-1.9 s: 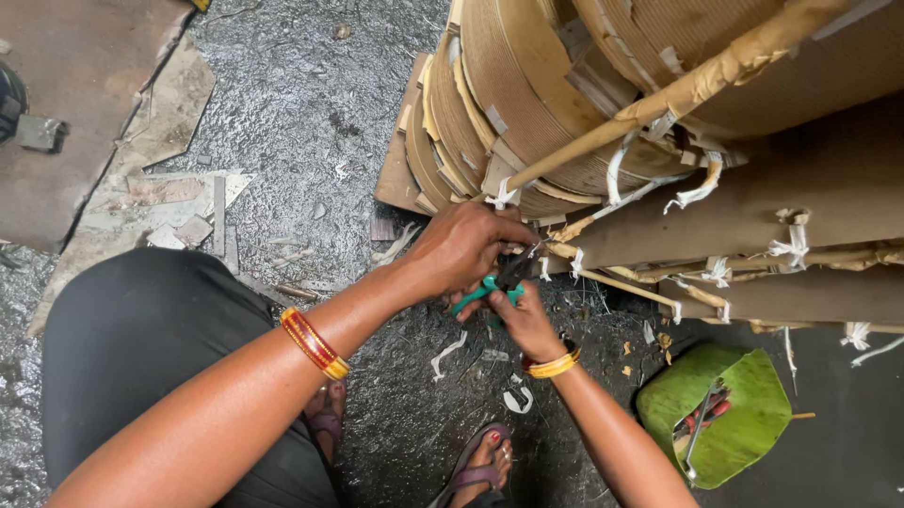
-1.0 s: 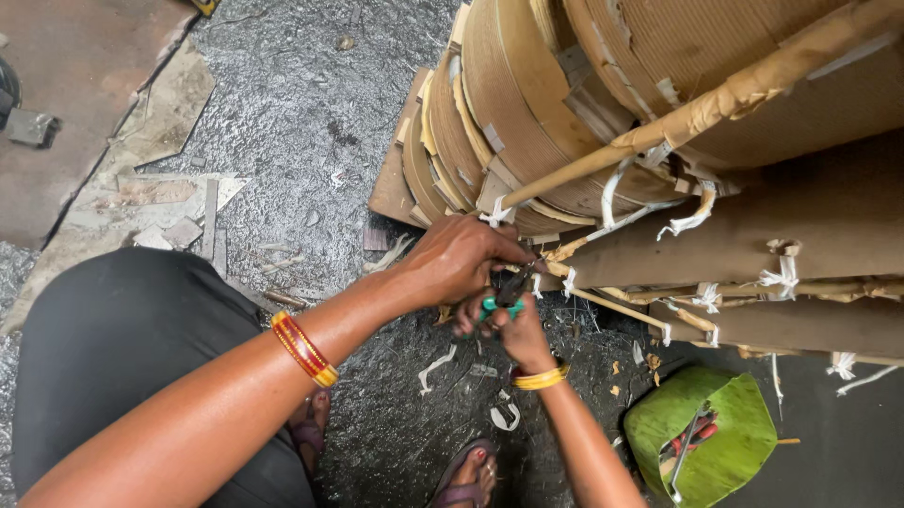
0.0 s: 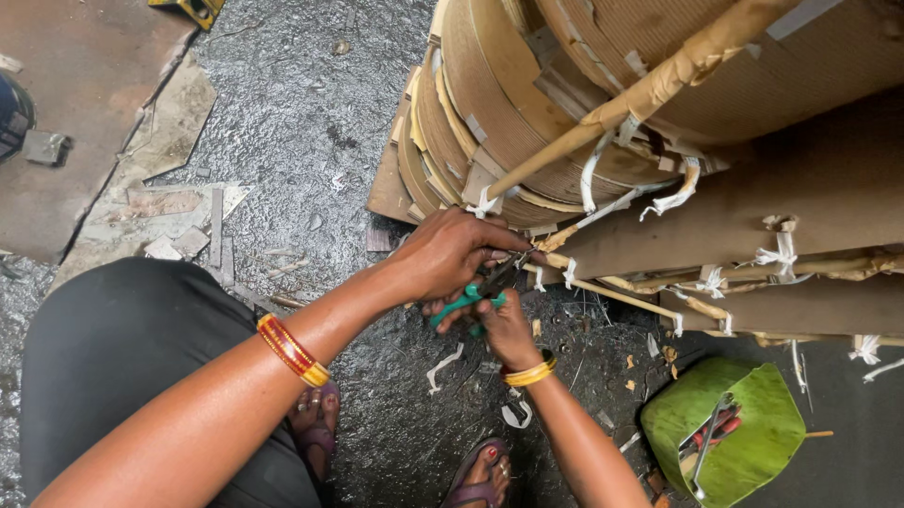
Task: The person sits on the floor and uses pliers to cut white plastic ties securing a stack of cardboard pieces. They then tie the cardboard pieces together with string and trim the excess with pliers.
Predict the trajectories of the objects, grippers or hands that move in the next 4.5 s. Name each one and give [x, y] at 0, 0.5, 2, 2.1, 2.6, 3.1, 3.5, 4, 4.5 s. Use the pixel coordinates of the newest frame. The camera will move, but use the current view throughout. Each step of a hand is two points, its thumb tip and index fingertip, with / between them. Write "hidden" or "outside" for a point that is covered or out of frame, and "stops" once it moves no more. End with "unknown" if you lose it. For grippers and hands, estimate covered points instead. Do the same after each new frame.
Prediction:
teal-handled needle-nose pliers: [484, 285] [477, 281] [531, 270] [533, 268] [545, 289] [538, 317] [537, 315] [671, 279] [640, 269]
crumpled brown paper wrapping: [557, 238] [557, 238] [557, 238] [557, 238] [557, 238] [557, 238] [564, 243] [580, 240] [574, 246]
left hand: [476, 249]/[535, 245] [480, 253]/[531, 248] [510, 254]/[505, 247] [508, 253]/[504, 246] [494, 235]/[501, 227] [461, 285]/[488, 274] [540, 266]/[527, 246] [583, 253]/[584, 232] [573, 251]/[573, 241]
right hand: [484, 305]/[455, 301] [484, 301]/[450, 282] [521, 278]/[531, 264] [524, 274]/[536, 267] [533, 299]/[546, 296] [520, 317]/[510, 320] [525, 325]/[513, 327] [635, 288]/[634, 262] [603, 276]/[603, 255]

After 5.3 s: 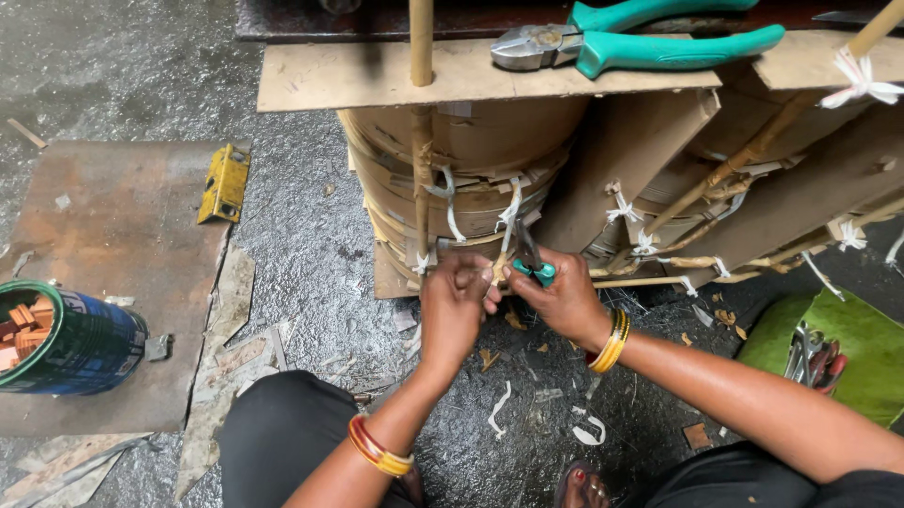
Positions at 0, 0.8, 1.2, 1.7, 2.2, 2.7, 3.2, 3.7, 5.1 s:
teal-handled needle-nose pliers: [530, 260] [531, 256] [522, 263] [524, 257] [527, 255] [524, 248] [518, 250] [536, 258] [555, 349]
grey-white coil lead wire: [508, 233] [498, 230] [490, 238] [491, 234] [493, 232] [497, 231] [498, 228] [503, 228] [501, 263]
crumpled brown paper wrapping: [499, 270] [495, 261] [491, 270] [491, 271] [492, 268] [492, 268] [488, 259] [500, 263] [516, 387]
left hand: [489, 270]/[488, 269] [496, 264]/[485, 262] [496, 272]/[485, 276] [485, 271]/[487, 268] [495, 258]/[489, 263] [495, 256]/[495, 259] [496, 262]/[501, 242] [493, 260]/[497, 257] [508, 242]/[513, 243]
right hand: [506, 274]/[506, 271] [507, 267]/[505, 259] [504, 272]/[506, 257] [506, 268]/[513, 263] [509, 266]/[510, 255] [504, 258]/[504, 255] [502, 257]/[499, 245] [518, 269]/[515, 262] [530, 352]/[531, 346]

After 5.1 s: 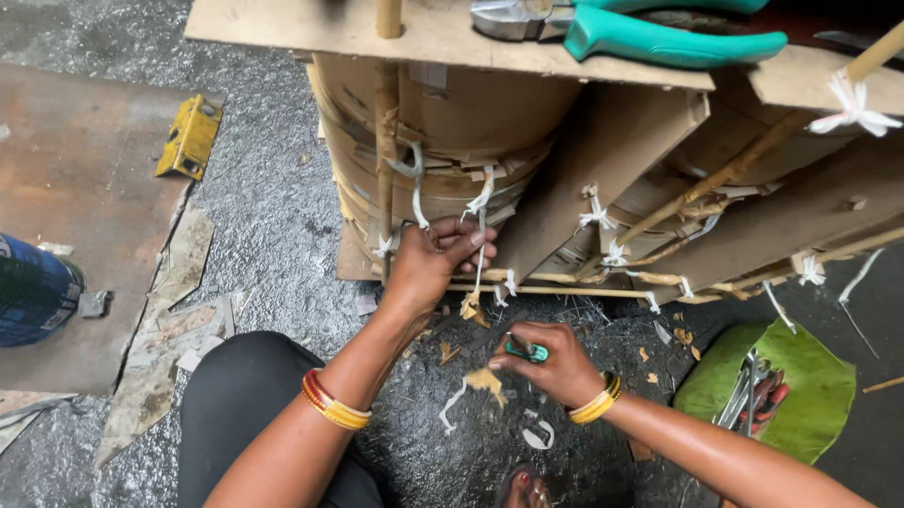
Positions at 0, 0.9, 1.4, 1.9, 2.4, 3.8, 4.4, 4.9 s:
teal-handled needle-nose pliers: [525, 349] [508, 272] [477, 372] [505, 390] [641, 349] hidden hidden hidden
grey-white coil lead wire: [480, 254] [485, 251] [481, 249] [486, 236] [481, 242] stops
crumpled brown paper wrapping: [484, 381] [478, 417] stops
left hand: [488, 233]/[494, 235] [491, 224]/[480, 223] [488, 217]/[494, 224] [471, 275]/[477, 283] [374, 165]/[362, 139] [386, 134]/[386, 106] [389, 133]/[389, 106] [393, 129]/[384, 90]
right hand: [500, 349]/[502, 343] [478, 302]/[484, 318] [437, 418]/[439, 406] [506, 403]/[508, 380] [633, 360]/[640, 315] [394, 131]/[406, 114] [432, 127]/[444, 123] [401, 118]/[433, 102]

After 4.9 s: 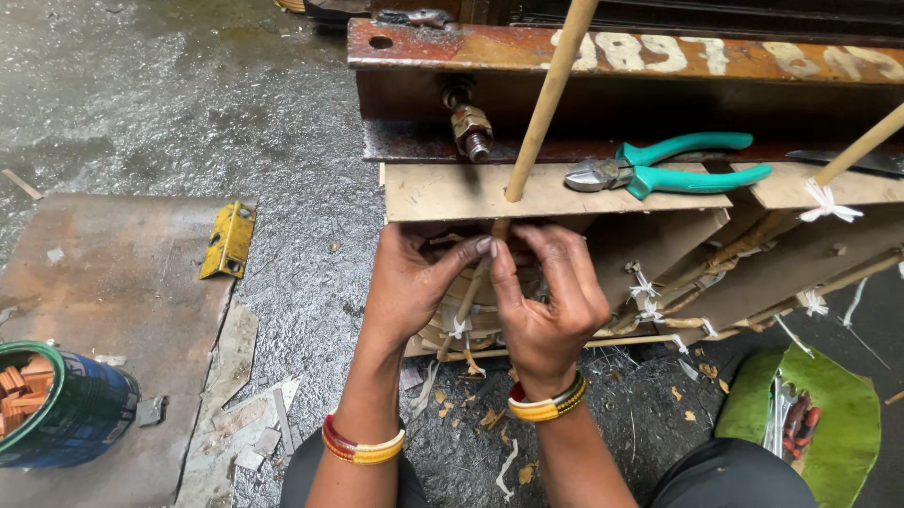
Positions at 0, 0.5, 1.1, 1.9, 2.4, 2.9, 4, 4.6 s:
steel knife: [859, 162] [859, 162] [861, 177] [864, 200] [535, 267] [532, 224] [519, 225] [524, 232]
left hand: [482, 245]/[468, 214] [482, 243]/[481, 219] [449, 218]/[423, 197] [470, 250]/[445, 206] [472, 249]/[487, 229] [469, 250]/[482, 229] [477, 247]/[488, 227] [478, 248]/[488, 232]
right hand: [499, 242]/[525, 230] [489, 236]/[505, 240] [471, 212]/[488, 228] [867, 223]/[882, 196] [566, 269]/[564, 253] [533, 234]/[561, 254] [524, 238]/[557, 253] [542, 252]/[571, 257]

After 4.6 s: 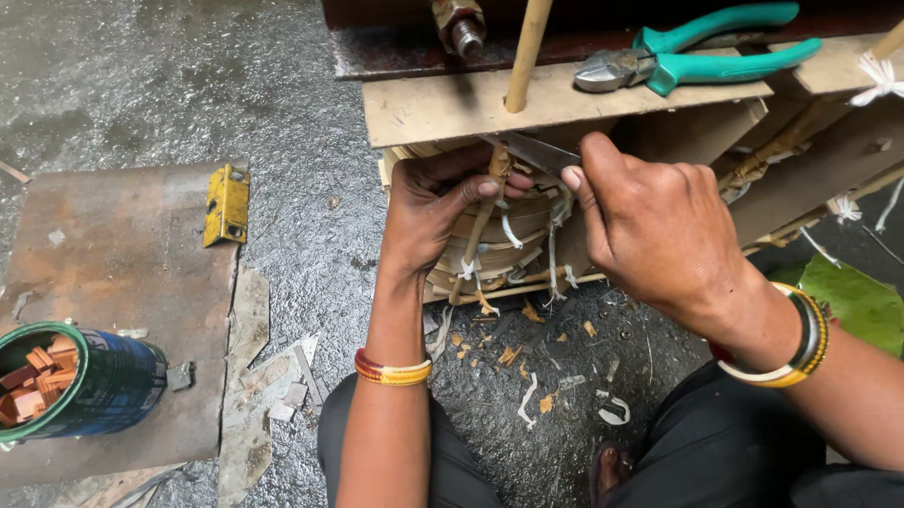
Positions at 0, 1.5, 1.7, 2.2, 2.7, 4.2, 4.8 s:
steel knife: [551, 157] [597, 167] [577, 159] [553, 157] [539, 160] [493, 168] [511, 180]
left hand: [500, 181]/[508, 164] [512, 145]/[503, 152] [495, 159]/[489, 166] [456, 170]/[488, 176] [393, 175]/[497, 174] [369, 175]/[486, 177] [368, 175]/[492, 179]
right hand: [574, 177]/[608, 179] [626, 181]/[641, 188] [614, 176]/[632, 184] [576, 174]/[608, 189] [560, 172]/[588, 188] [538, 189]/[567, 212] [532, 187]/[558, 202]

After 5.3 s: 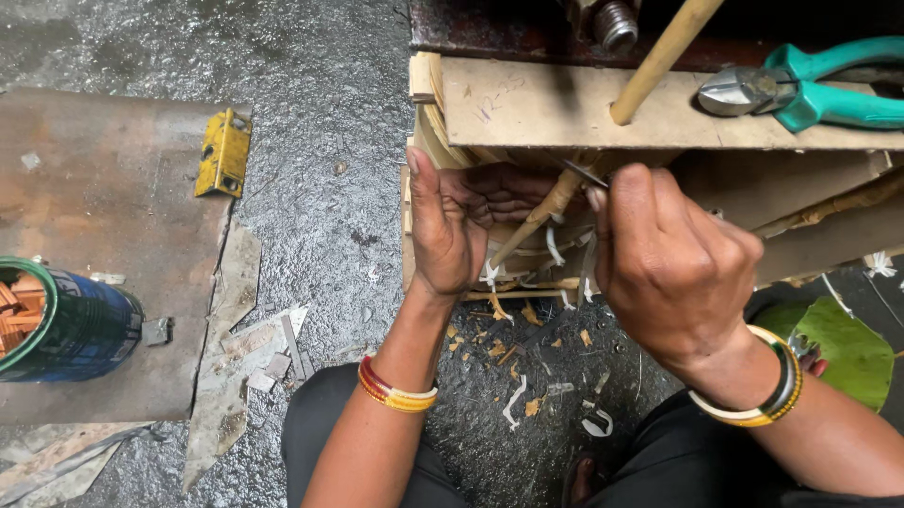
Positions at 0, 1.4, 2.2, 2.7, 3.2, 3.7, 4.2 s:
steel knife: [590, 176] [568, 178] [588, 203] [574, 186] [572, 218] [634, 251] [589, 225]
left hand: [410, 154]/[537, 177] [405, 158]/[538, 177] [408, 157]/[540, 142] [404, 150]/[538, 139] [400, 145]/[527, 129] [561, 187]/[552, 198] [502, 179]/[496, 194]
right hand: [611, 187]/[639, 211] [616, 220]/[633, 242] [598, 222]/[630, 245] [593, 229]/[620, 243] [596, 248]/[606, 267] [642, 288]/[628, 306] [609, 260]/[614, 258]

